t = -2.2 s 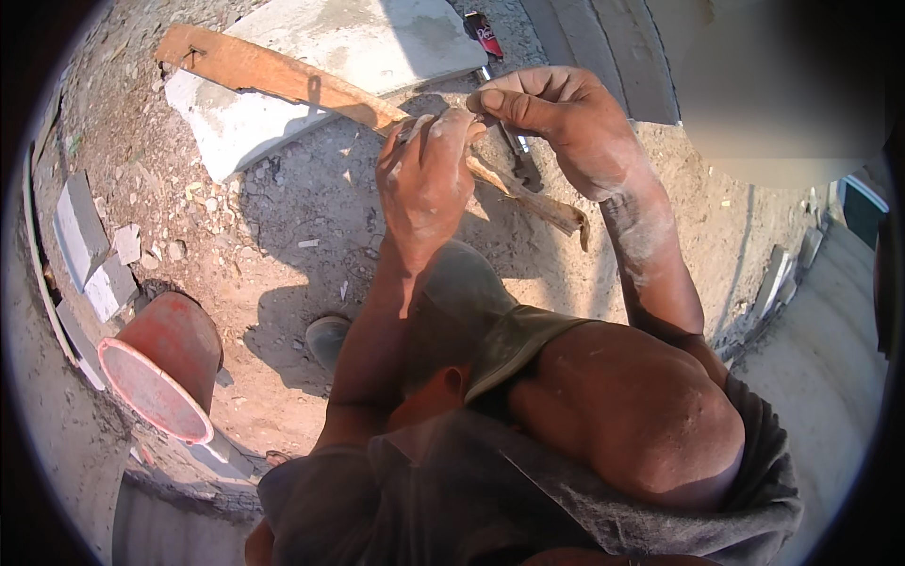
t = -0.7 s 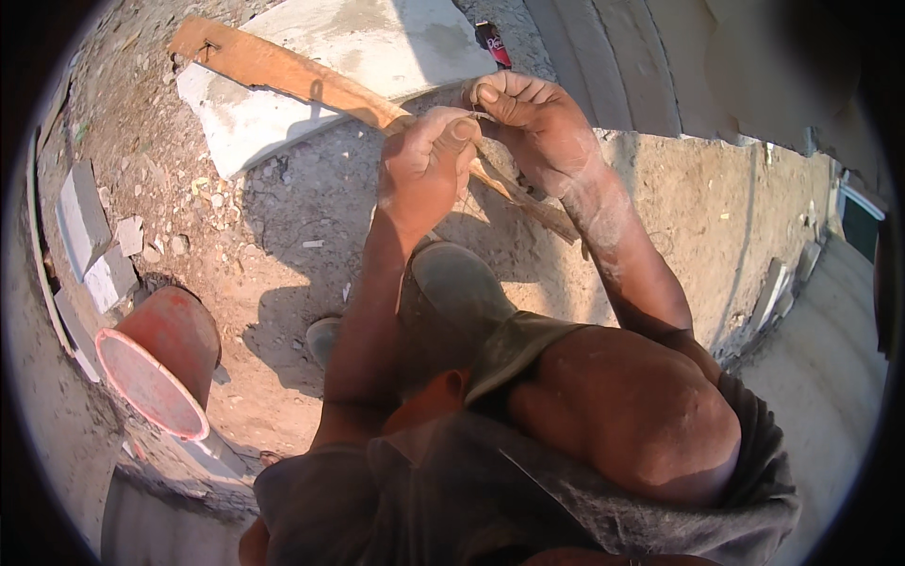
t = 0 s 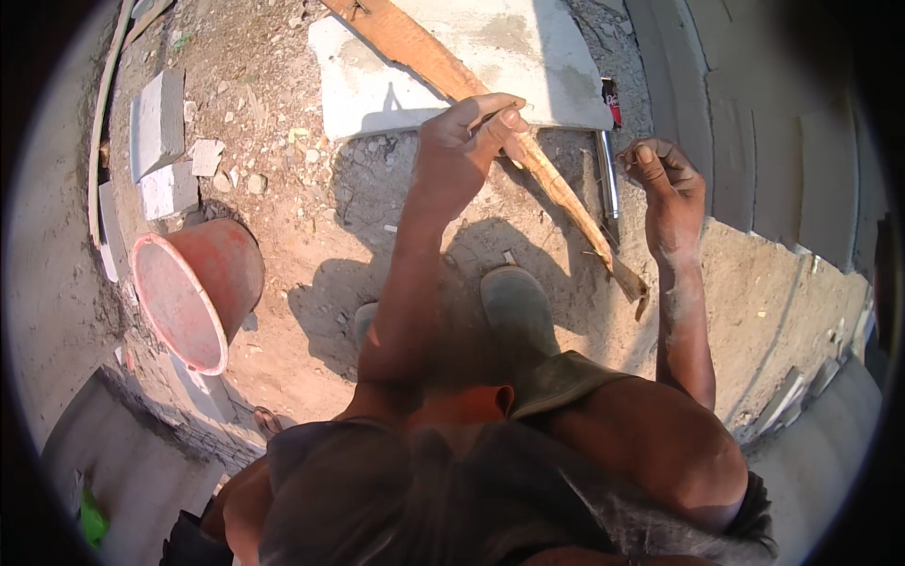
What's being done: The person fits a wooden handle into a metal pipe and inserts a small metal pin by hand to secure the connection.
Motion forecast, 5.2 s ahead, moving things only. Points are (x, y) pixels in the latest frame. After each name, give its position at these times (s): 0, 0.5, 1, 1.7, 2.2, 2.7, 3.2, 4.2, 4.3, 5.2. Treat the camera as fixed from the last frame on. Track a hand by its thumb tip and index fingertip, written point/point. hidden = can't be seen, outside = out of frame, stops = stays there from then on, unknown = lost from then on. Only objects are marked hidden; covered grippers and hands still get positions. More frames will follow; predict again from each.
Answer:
shiny metal pipe: (608, 170) (608, 170) (608, 170) (608, 170) (608, 170) (625, 124) (622, 123) (649, 133) (633, 150) (618, 162)
left hand: (521, 115)/(519, 108) (431, 94)/(473, 70) (273, 117)/(282, 75) (448, 116)/(435, 150) (445, 109)/(438, 150) (393, 117)/(386, 143) (362, 127)/(359, 154) (315, 156)/(317, 164) (333, 153)/(328, 159) (384, 170)/(355, 160)
right hand: (641, 150)/(631, 148) (641, 164)/(635, 168) (654, 164)/(650, 168) (657, 208)/(663, 206) (573, 196)/(569, 211) (604, 183)/(619, 183) (621, 177)/(628, 184) (663, 206)/(671, 216) (656, 206)/(666, 218) (638, 208)/(648, 223)

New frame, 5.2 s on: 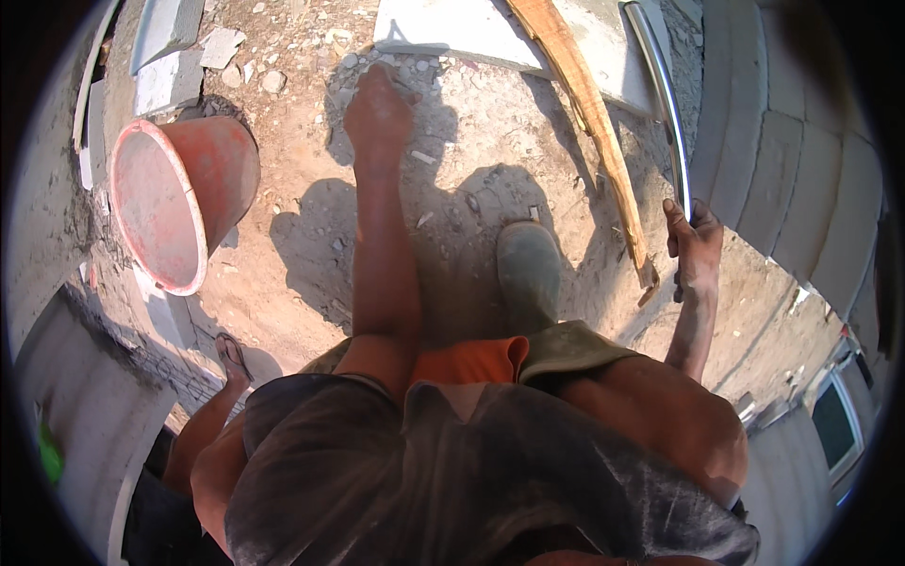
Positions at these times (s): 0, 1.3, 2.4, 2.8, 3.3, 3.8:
shiny metal pipe: (676, 153) (674, 143) (670, 143) (669, 138) (680, 106) (608, 101)
left hand: (415, 94)/(385, 78) (407, 85)/(404, 92) outside outside outside outside
right hand: (667, 199)/(672, 216) (665, 197)/(671, 210) (661, 196)/(661, 204) (666, 194)/(661, 200) (672, 195)/(659, 210) (614, 187)/(608, 202)

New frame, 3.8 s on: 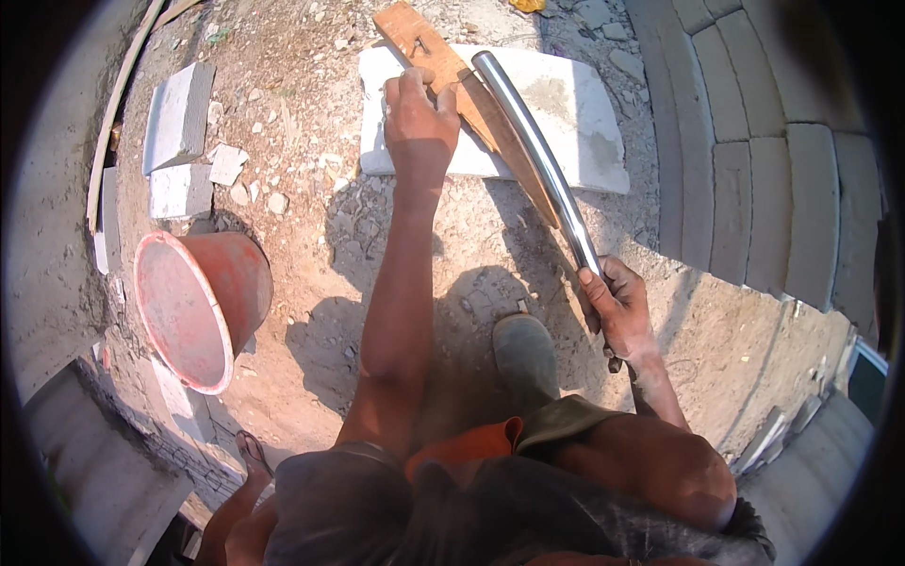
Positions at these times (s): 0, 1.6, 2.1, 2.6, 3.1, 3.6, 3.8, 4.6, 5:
shiny metal pipe: (563, 198) (545, 179) (567, 170) (548, 180) (560, 183) (541, 172) (547, 176) (660, 181) (667, 186)
left hand: (452, 85)/(422, 75) (439, 84)/(431, 89) (439, 81)/(427, 86) (439, 81)/(426, 86) (437, 82)/(426, 87) (438, 81)/(428, 89) (438, 78)/(427, 86) (587, 279)/(577, 291) (613, 284)/(615, 303)
right hand: (584, 271)/(583, 284) (567, 255)/(579, 208) (582, 257)/(590, 208) (581, 250)/(586, 200) (579, 245)/(587, 199) (573, 247)/(579, 193) (576, 243)/(585, 194) (652, 204)/(640, 180) (646, 210)/(646, 184)

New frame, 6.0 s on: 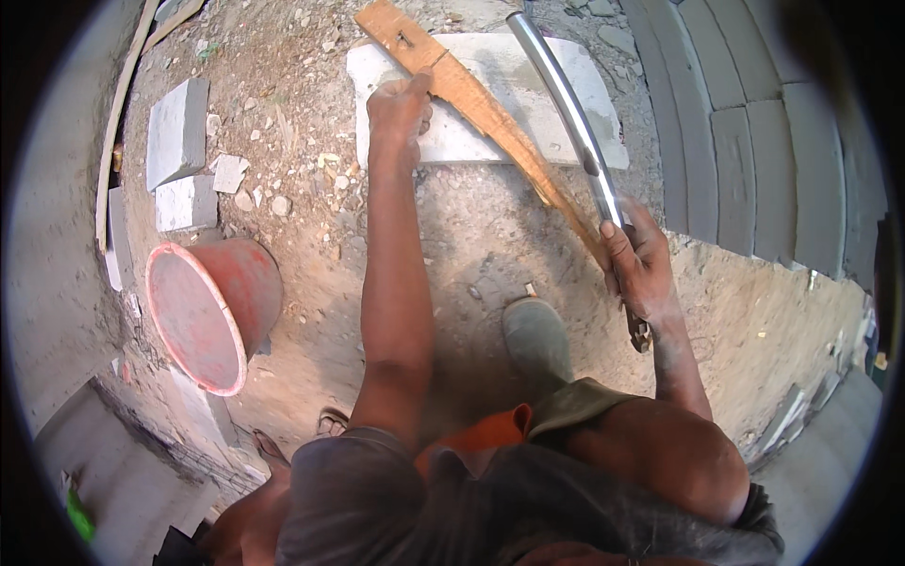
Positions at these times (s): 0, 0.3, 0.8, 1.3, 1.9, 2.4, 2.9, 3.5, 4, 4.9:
tapered wooden plank: (511, 137) (511, 137) (511, 137) (511, 137) (511, 137) (527, 155) (488, 159) (407, 170) (376, 143) (401, 172)
shiny metal pipe: (594, 163) (537, 157) (577, 150) (605, 158) (605, 161) (654, 174) (654, 162) (644, 156) (602, 146) (508, 174)
left hand: (431, 71)/(425, 89) (433, 72)/(426, 87) (428, 75)/(418, 87) (317, 90)/(336, 92) (405, 120)/(422, 155) (569, 191)/(569, 194) (500, 184)/(532, 198) (388, 203)/(424, 194) (360, 229)/(356, 237) (382, 265)/(377, 265)
right hand: (607, 219)/(604, 192) (559, 218)/(564, 166) (583, 200)/(594, 155) (606, 197)/(611, 173) (605, 196)/(607, 196) (639, 197)/(640, 198) (637, 213)/(643, 199) (628, 220)/(634, 207) (604, 232)/(610, 219) (541, 260)/(546, 249)

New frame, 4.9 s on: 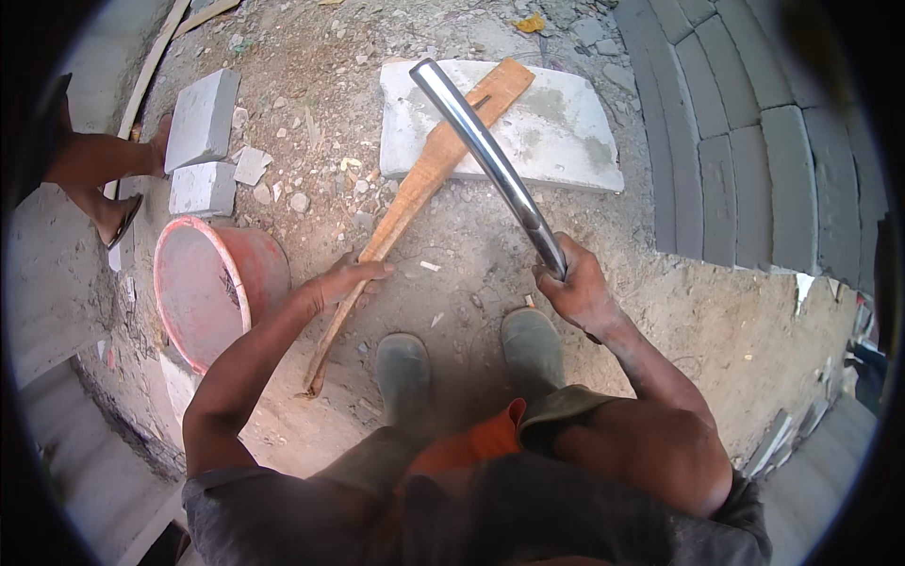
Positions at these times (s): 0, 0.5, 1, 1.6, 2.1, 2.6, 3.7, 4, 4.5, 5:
tapered wooden plank: (417, 184) (414, 195) (421, 190) (426, 189) (411, 187) (403, 184) (416, 130) (601, 76) (608, 83) (608, 83)
shiny metal pipe: (515, 191) (728, 117) (537, 183) (540, 190) (547, 268) (548, 264) (563, 242) (562, 248) (577, 288) (598, 307)
large white concrete slab: (530, 130) (530, 130) (530, 130) (530, 130) (530, 130) (530, 130) (530, 130) (530, 130) (535, 133) (539, 146)
left hand: (391, 269)/(385, 270) (402, 273)/(382, 256) (401, 274)/(389, 260) (399, 276)/(387, 267) (380, 253)/(385, 273) (365, 197)/(413, 222) (442, 130)/(437, 138) outside/(557, 8) (484, 198)/(525, 125) (475, 144)/(516, 53)
right hand: (540, 269)/(545, 261) (626, 144)/(645, 172) (551, 252)/(559, 249) (556, 249)/(563, 254) (546, 327)/(555, 333) (551, 322)/(561, 325) (559, 299)/(568, 309) (558, 302)/(565, 309) (590, 344)/(595, 341) (607, 355)/(616, 356)

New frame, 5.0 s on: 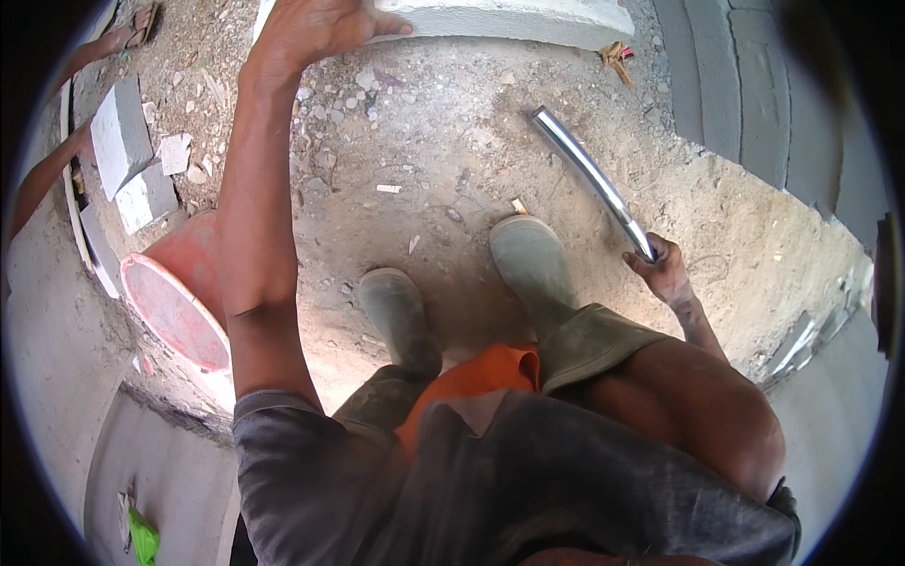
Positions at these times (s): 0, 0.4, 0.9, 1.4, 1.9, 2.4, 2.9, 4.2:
shiny metal pipe: (608, 195) (572, 212) (559, 223) (569, 212) (567, 213) (571, 205) (579, 201) (533, 51)
large white concrete slab: (488, 14) outside outside (471, 25) stops
small white concrete chunk: hidden hidden hidden outside outside outside (258, 9) (258, 9)
left hand: (399, 32)/outside (418, 38)/outside outside outside (295, 50)/outside outside outside (255, 148)/(270, 116)
right hand: (623, 255)/(634, 255) (599, 258)/(609, 251) (592, 267)/(601, 259) (601, 262)/(606, 253) (599, 261)/(598, 240) (598, 256)/(596, 238) (604, 252)/(610, 243) (351, 130)/(339, 87)

